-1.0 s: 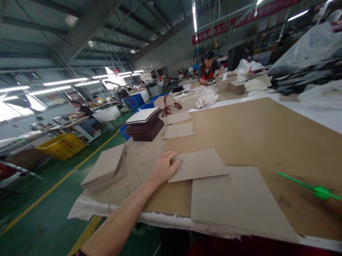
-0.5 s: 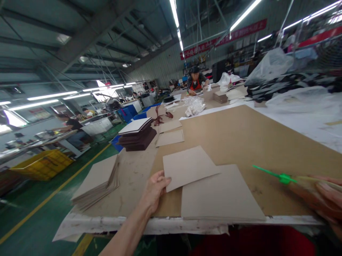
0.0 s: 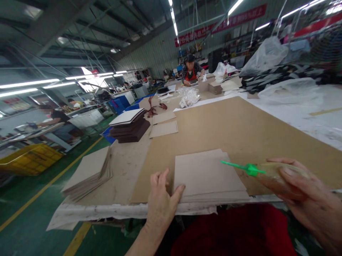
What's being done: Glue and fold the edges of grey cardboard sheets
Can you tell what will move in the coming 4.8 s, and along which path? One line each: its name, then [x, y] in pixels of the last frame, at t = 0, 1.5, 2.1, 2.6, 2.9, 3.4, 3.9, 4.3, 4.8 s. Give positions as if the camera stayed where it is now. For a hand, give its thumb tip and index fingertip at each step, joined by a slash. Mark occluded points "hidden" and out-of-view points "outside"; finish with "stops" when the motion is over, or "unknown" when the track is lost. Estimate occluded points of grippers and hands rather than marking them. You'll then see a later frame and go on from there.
glue bottle with green nozzle: hidden [291, 167] [296, 169] [224, 179] [212, 185] [207, 189] [203, 187] [206, 170] [203, 155]
grey cardboard sheet: [204, 173] [206, 164] [212, 186] [217, 192] [216, 192] [217, 192] stops
left hand: [181, 186]/[171, 173] [180, 148]/[173, 140] [187, 168]/[181, 156] [215, 217]/[218, 205] [218, 219]/[220, 207] [218, 220]/[222, 210] [219, 220]/[221, 210] [218, 220]/[221, 209] [217, 217]/[222, 208]

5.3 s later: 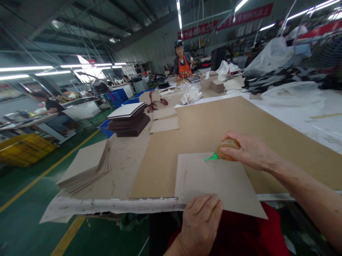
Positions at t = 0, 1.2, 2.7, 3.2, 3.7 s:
glue bottle with green nozzle: [227, 149] [224, 148] [340, 211] [336, 210] [341, 212]
left hand: [219, 214]/[224, 204] [218, 211]/[223, 203] [215, 206]/[224, 203] stops
right hand: [222, 148]/[223, 146] [220, 148]/[221, 146] [326, 211]/[314, 197] [325, 208]/[308, 195] [330, 211]/[315, 195]

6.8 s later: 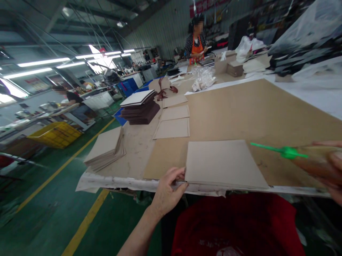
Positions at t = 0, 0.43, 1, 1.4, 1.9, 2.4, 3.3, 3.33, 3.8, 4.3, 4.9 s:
glue bottle with green nozzle: hidden [252, 162] [288, 170] [289, 168] [279, 169] [261, 163] [232, 153] [232, 153] [222, 159] [218, 159] [216, 154]
grey cardboard sheet: [222, 162] [222, 162] [222, 162] [220, 159] [216, 161] [220, 166] [220, 153] stops
left hand: [185, 184]/[187, 169] [183, 181]/[185, 174] [185, 178]/[186, 177] [186, 177]/[188, 177] [183, 175]/[176, 171] [181, 173]/[180, 180] [180, 169]/[179, 173] [180, 169]/[180, 172] [188, 180]/[192, 172] [190, 180]/[193, 173] [191, 180]/[194, 173]

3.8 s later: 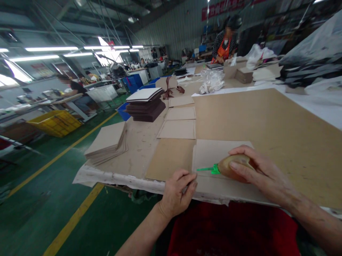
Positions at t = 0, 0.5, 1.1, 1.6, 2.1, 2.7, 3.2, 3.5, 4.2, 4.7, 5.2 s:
glue bottle with green nozzle: [235, 168] [231, 167] [228, 161] [229, 159] [222, 141] [224, 132] [265, 132] [286, 134] [226, 131] [292, 136] [328, 160]
left hand: [194, 185]/[198, 177] [195, 185]/[200, 178] [197, 185]/[201, 179] [232, 201]/[220, 178] [230, 199]/[220, 177] [228, 197]/[220, 177] [225, 195]/[219, 176] [225, 194]/[219, 177] [225, 195]/[220, 177] [224, 192]/[220, 177] [224, 192]/[220, 176]
right hand: [232, 163]/[230, 156] [227, 164]/[225, 159] [224, 157]/[221, 156] [223, 153]/[221, 152] [219, 138]/[219, 137] [221, 130]/[221, 128] [260, 129]/[260, 130] [282, 129]/[280, 130] [225, 128]/[225, 128] [287, 131]/[285, 132] [318, 155]/[311, 154]

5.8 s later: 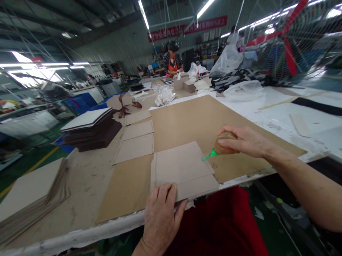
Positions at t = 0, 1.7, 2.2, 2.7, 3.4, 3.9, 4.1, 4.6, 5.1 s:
glue bottle with green nozzle: [226, 144] hidden hidden [249, 154] [230, 144] [241, 148] [244, 150] [202, 169] [182, 181]
grey cardboard sheet: [181, 164] [136, 153] [117, 187] [115, 185] stops
grey cardboard sheet: hidden [186, 179] [186, 179] [184, 177] [184, 177] [190, 185] [190, 185] [196, 181] [196, 182]
left hand: [182, 199]/[176, 185] [114, 179]/[117, 172] [93, 218]/[101, 207] [146, 224]/[152, 213] [179, 205]/[187, 195] [185, 216]/[193, 208] [184, 216]/[193, 208] [187, 207]/[193, 198] [189, 207]/[193, 199]

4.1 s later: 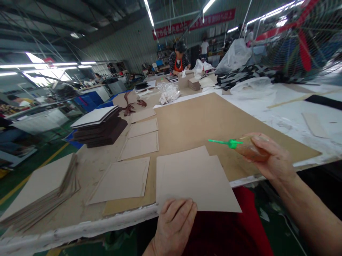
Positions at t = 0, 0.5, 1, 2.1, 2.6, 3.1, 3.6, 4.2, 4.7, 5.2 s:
glue bottle with green nozzle: [251, 149] [208, 168] [186, 179] [190, 151] [209, 148] [210, 144] [231, 143] [248, 149] [214, 143] [262, 162]
grey cardboard sheet: [194, 183] [200, 180] [200, 180] [200, 181] [197, 178] [195, 176] [195, 177] [194, 176] stops
left hand: [189, 214]/[197, 206] [191, 205]/[197, 197] [193, 205]/[197, 197] [190, 205]/[197, 196] [190, 205]/[196, 195] [189, 202]/[196, 195] stops
right hand: [251, 139]/[246, 137] [204, 164]/[203, 158] [182, 176]/[180, 173] [187, 148]/[187, 146] [205, 146]/[205, 143] [206, 141]/[207, 139] [225, 141]/[227, 140] [239, 145]/[239, 142] [212, 142]/[212, 139] [254, 159]/[252, 156]

